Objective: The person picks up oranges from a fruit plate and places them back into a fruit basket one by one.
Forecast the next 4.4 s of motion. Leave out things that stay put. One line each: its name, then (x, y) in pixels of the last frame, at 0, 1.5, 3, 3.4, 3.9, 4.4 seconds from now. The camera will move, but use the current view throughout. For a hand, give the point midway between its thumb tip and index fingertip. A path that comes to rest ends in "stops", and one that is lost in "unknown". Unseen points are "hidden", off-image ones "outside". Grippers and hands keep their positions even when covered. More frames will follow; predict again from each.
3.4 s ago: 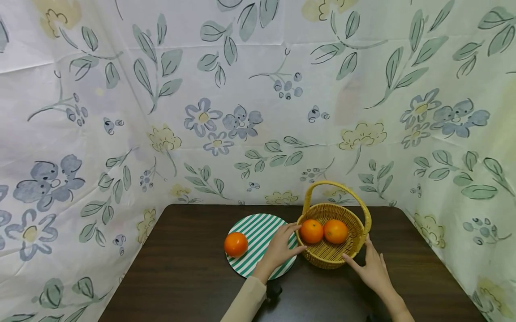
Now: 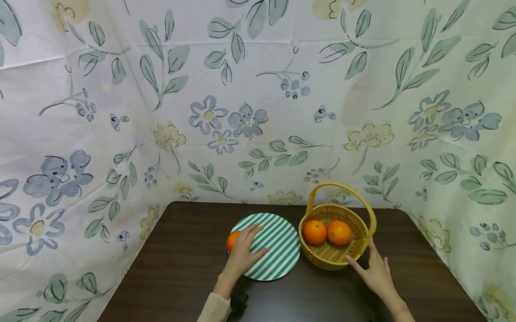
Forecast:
smooth deep-orange orange: (238, 242) (238, 242) (240, 243) (244, 243) (249, 243) (255, 245)
left hand: (266, 240) (248, 239) (243, 243) (247, 244) (252, 244) (258, 244)

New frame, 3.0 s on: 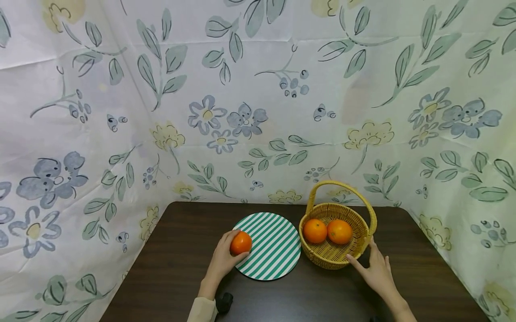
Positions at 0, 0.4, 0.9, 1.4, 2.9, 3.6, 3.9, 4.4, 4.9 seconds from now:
smooth deep-orange orange: (240, 243) (244, 243) (249, 243) (256, 245) (275, 246) (284, 241) (288, 238) (293, 234) (302, 234)
left hand: (244, 243) (248, 244) (252, 244) (258, 244) (279, 246) (288, 242) (292, 238) (298, 234) (306, 234)

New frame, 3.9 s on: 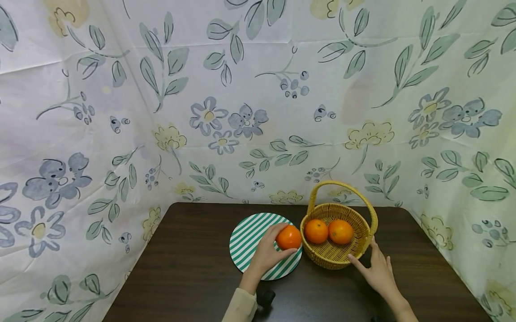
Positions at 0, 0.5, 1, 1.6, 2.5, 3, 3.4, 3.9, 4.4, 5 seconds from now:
smooth deep-orange orange: (289, 238) (294, 234) (303, 234) (315, 233) (323, 238) (326, 241) (328, 244) (330, 246) (331, 248) (332, 249)
left hand: (293, 238) (299, 234) (307, 233) (319, 234) (328, 238) (331, 241) (334, 244) (336, 245) stops

